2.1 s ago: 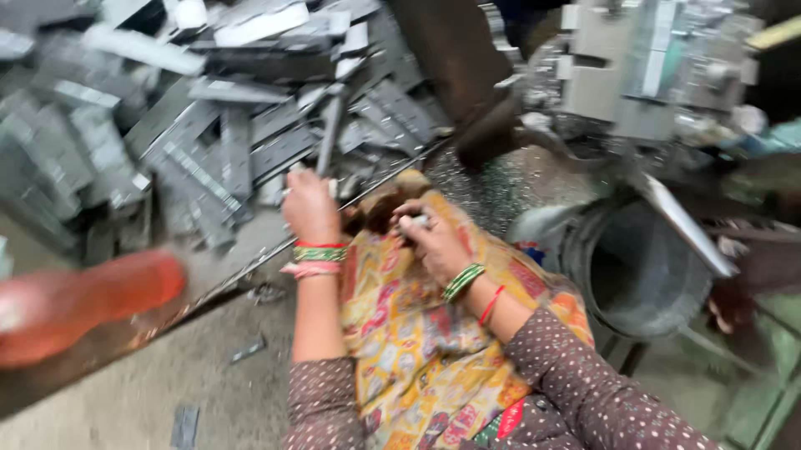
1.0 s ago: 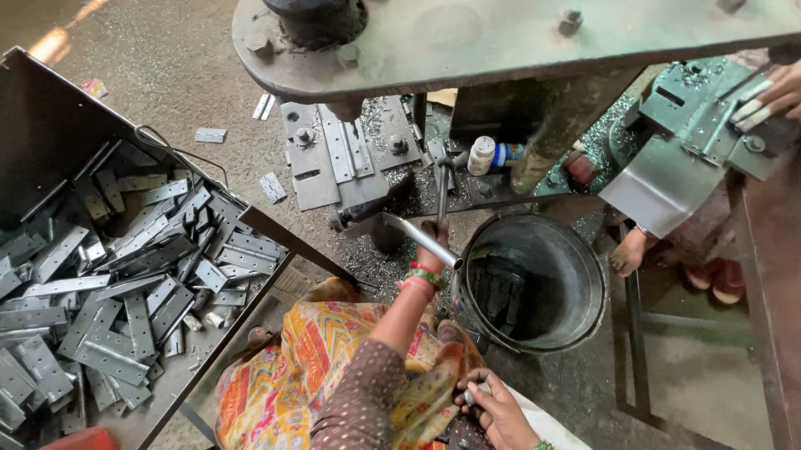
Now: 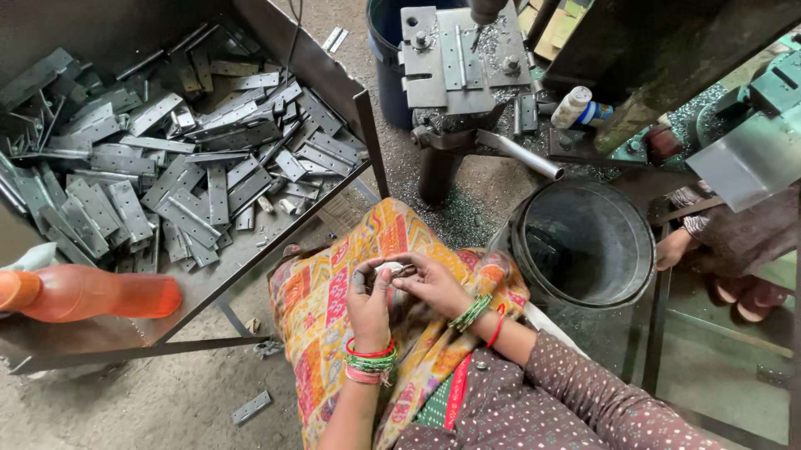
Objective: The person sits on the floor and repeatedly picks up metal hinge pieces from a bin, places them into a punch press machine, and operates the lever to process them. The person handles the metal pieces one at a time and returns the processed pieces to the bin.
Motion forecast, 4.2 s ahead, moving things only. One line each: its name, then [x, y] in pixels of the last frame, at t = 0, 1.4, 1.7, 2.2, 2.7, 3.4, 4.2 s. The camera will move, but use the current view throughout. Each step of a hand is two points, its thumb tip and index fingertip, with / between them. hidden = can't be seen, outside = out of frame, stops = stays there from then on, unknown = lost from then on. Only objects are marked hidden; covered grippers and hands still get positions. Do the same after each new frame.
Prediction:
left hand: [387, 270]/[384, 261] [384, 288]/[375, 268] [386, 287]/[370, 264] [395, 284]/[373, 261] [379, 286]/[363, 254] [312, 267]/[309, 255] [343, 262]/[358, 238]
right hand: [398, 281]/[391, 263] [415, 269]/[406, 264] [409, 278]/[401, 265] [410, 285]/[398, 273] [412, 284]/[400, 273] [303, 208]/[302, 186] [379, 236]/[373, 222]

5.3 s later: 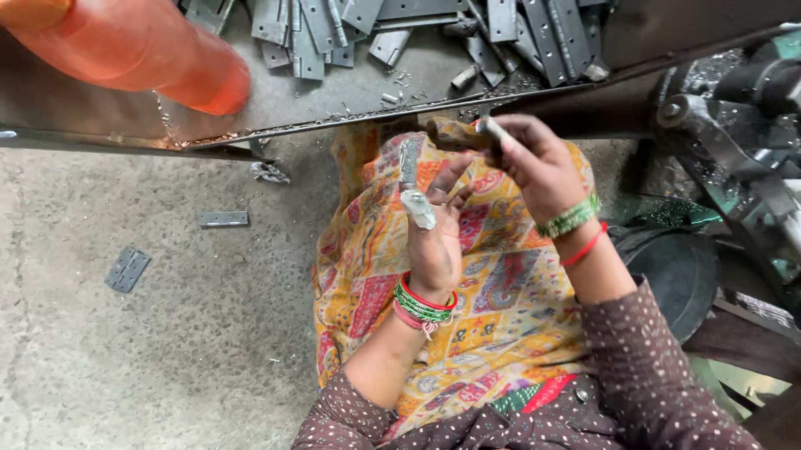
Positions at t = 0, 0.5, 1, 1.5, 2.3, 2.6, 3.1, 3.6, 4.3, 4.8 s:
steel hinge with holes: hidden hidden hidden hidden hidden hidden hidden [410, 7] outside outside
left hand: [417, 200]/[450, 163] [544, 259]/[529, 203] [509, 221]/[499, 171] [420, 195]/[409, 152] [522, 239]/[500, 172] [452, 201]/[454, 162] [453, 200]/[433, 147] [555, 273]/[533, 194] [382, 18]/outside [367, 45]/[351, 14]
right hand: [506, 145]/[496, 126] [553, 225]/[544, 195] [545, 199]/[523, 168] [487, 88]/[477, 68] [528, 215]/[521, 206] [496, 82]/[495, 49] [511, 118]/[513, 100] [542, 211]/[530, 197] [546, 228]/[535, 215] [548, 217]/[535, 208]

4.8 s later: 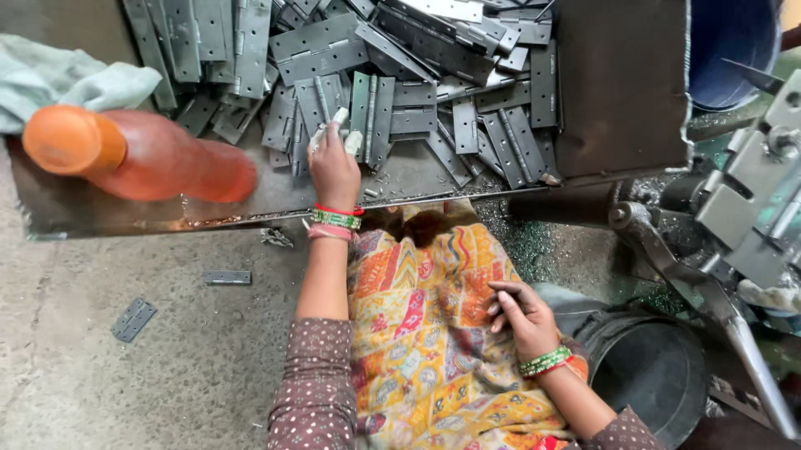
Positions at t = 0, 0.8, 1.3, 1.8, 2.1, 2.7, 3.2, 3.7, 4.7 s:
steel machine lever handle: [761, 375] [761, 375] [670, 289] [606, 293] [604, 285] [604, 290] [592, 291] [586, 287] [627, 294]
steel hinge with holes: [369, 119] [584, 139] [757, 228] [795, 192] outside [800, 154] [798, 147] outside [722, 198]
left hand: [345, 143]/[333, 120] [511, 121]/[483, 91] [698, 203]/[692, 180] [707, 192]/[694, 181] [696, 191]/[691, 177] [707, 165]/[694, 156] [711, 155]/[699, 150] [707, 158]/[699, 153] [716, 207]/[712, 201]
right hand: [503, 300]/[492, 289] [592, 420]/[592, 405] [640, 299]/[662, 296] [586, 302]/[605, 304] [587, 302]/[603, 305] [589, 300]/[605, 304] [578, 299]/[592, 299] [570, 299]/[584, 299] [605, 304]/[621, 310]

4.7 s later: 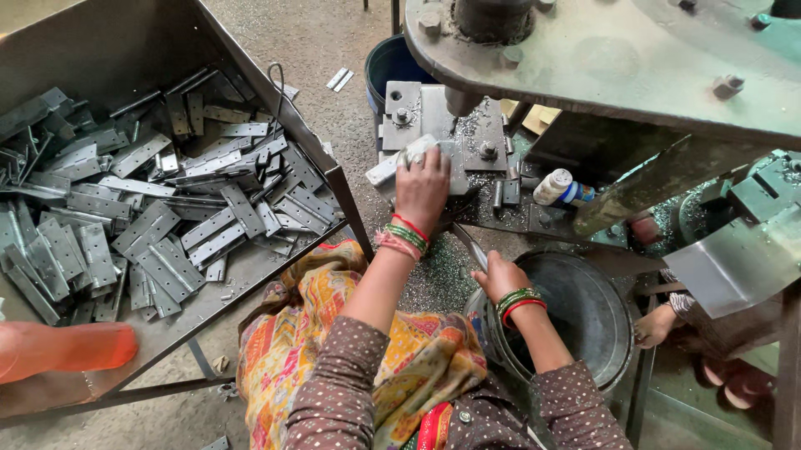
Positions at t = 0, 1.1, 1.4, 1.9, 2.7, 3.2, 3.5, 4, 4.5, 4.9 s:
steel machine lever handle: [477, 254] [471, 268] [482, 255] [481, 254] [472, 268] [506, 259] [514, 260] [513, 260] [490, 254] [482, 251]
steel hinge with holes: [400, 162] [446, 160] [443, 145] [442, 130] [440, 109] stops
steel hinge with holes: [242, 210] [242, 210] [242, 210] [242, 210] [242, 210] [242, 210] [250, 203] [254, 211] [372, 179] [420, 158]
left hand: [442, 166]/[437, 164] [446, 190]/[437, 180] [442, 167]/[437, 156] [445, 163]/[442, 162] [437, 145]/[437, 141] [288, 230]/[262, 225] [271, 220]/[254, 217] [253, 230]/[229, 220] [355, 207]/[337, 189] [431, 185]/[407, 172]
right hand: [473, 272]/[493, 268] [468, 287]/[481, 277] [479, 276]/[496, 271] [483, 277]/[499, 272] [469, 288]/[483, 280] [495, 275]/[518, 270] [505, 276]/[529, 275] [503, 276]/[525, 272] [482, 273]/[505, 268] [476, 272]/[499, 267]

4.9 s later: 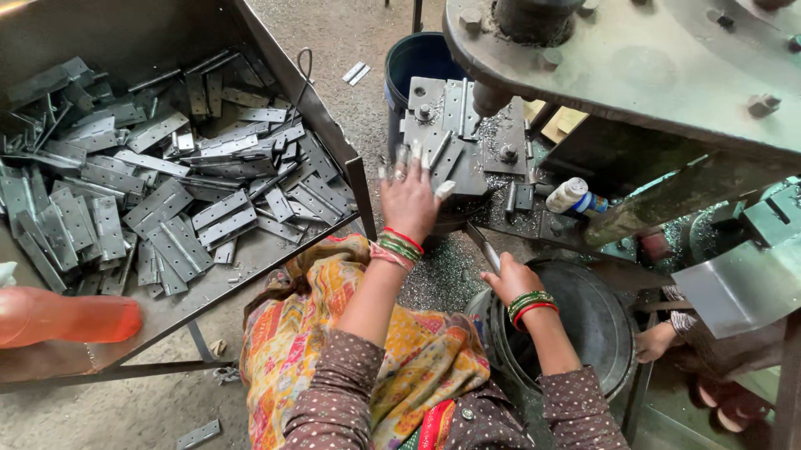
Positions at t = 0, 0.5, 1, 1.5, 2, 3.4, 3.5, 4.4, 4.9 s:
steel machine lever handle: [489, 254] [491, 257] [486, 265] [488, 263] [490, 259] [483, 272] [489, 261] stops
steel hinge with holes: [438, 155] [464, 160] [462, 157] [461, 144] [461, 135] [461, 112] [462, 120] [444, 150] [463, 159]
left hand: [446, 184]/[422, 169] [464, 185]/[458, 175] [461, 181]/[455, 165] [460, 168]/[455, 156] [463, 168]/[456, 154] [452, 151]/[451, 150] [456, 162]/[453, 161] [442, 162]/[438, 140] [467, 189]/[454, 172]

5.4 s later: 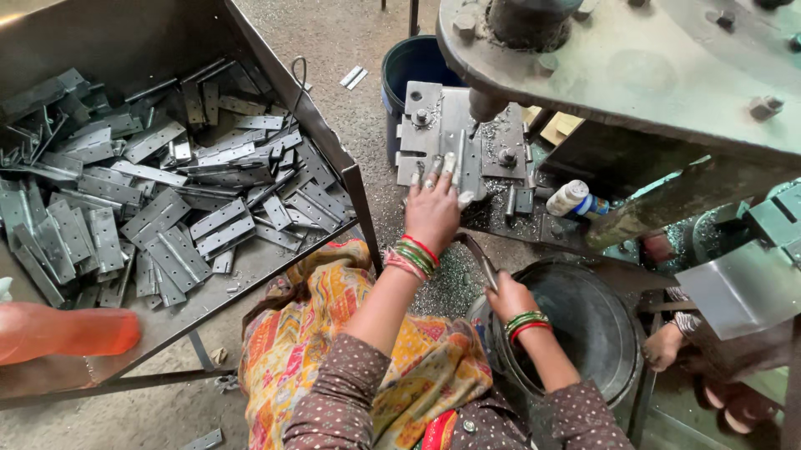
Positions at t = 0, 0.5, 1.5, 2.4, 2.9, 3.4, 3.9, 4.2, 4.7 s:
steel machine lever handle: [488, 270] [483, 277] [480, 277] [525, 262] [522, 258] [516, 260] [485, 247] [485, 247] hidden
steel hinge with holes: [459, 160] [459, 145] [461, 113] stops
steel hinge with holes: [275, 212] [275, 212] [275, 212] [288, 228] [310, 228] [293, 227] [501, 255] [493, 267] [490, 269]
left hand: [451, 196]/[448, 182] [456, 182]/[452, 175] [456, 160]/[453, 159] [296, 257]/[282, 244] [312, 249]/[308, 242] [293, 247]/[280, 229] [469, 283]/[473, 266] [489, 289]/[480, 262] [476, 283]/[472, 267]
right hand: [485, 286]/[499, 278] [478, 287]/[491, 284] [476, 295]/[491, 288] [516, 280]/[538, 281] [514, 277]/[536, 276] [504, 277]/[527, 259] [513, 251]/[500, 244] [513, 250]/[502, 243] [517, 254]/[509, 247]

